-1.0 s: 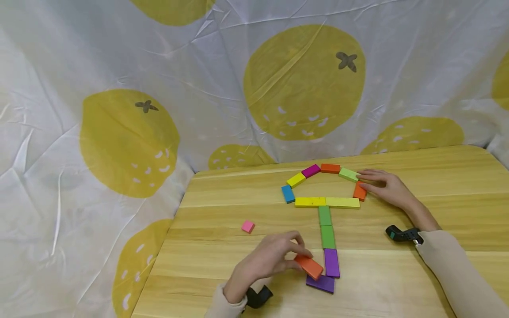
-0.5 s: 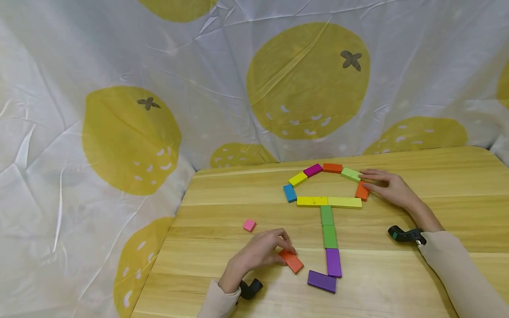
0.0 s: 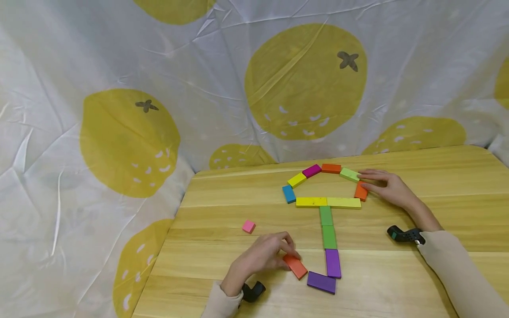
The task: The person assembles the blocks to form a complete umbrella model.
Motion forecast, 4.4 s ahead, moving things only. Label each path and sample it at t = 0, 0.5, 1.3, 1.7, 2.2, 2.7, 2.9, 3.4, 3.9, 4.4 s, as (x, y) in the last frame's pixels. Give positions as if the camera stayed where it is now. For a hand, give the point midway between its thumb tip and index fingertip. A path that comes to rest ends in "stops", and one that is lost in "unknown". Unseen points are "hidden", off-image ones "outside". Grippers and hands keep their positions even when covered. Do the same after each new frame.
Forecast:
small pink square block: (249, 227) (249, 227) (276, 239) (278, 240) (281, 243) stops
left hand: (291, 265) (247, 228) (274, 241) (275, 244) (279, 246) (281, 246) stops

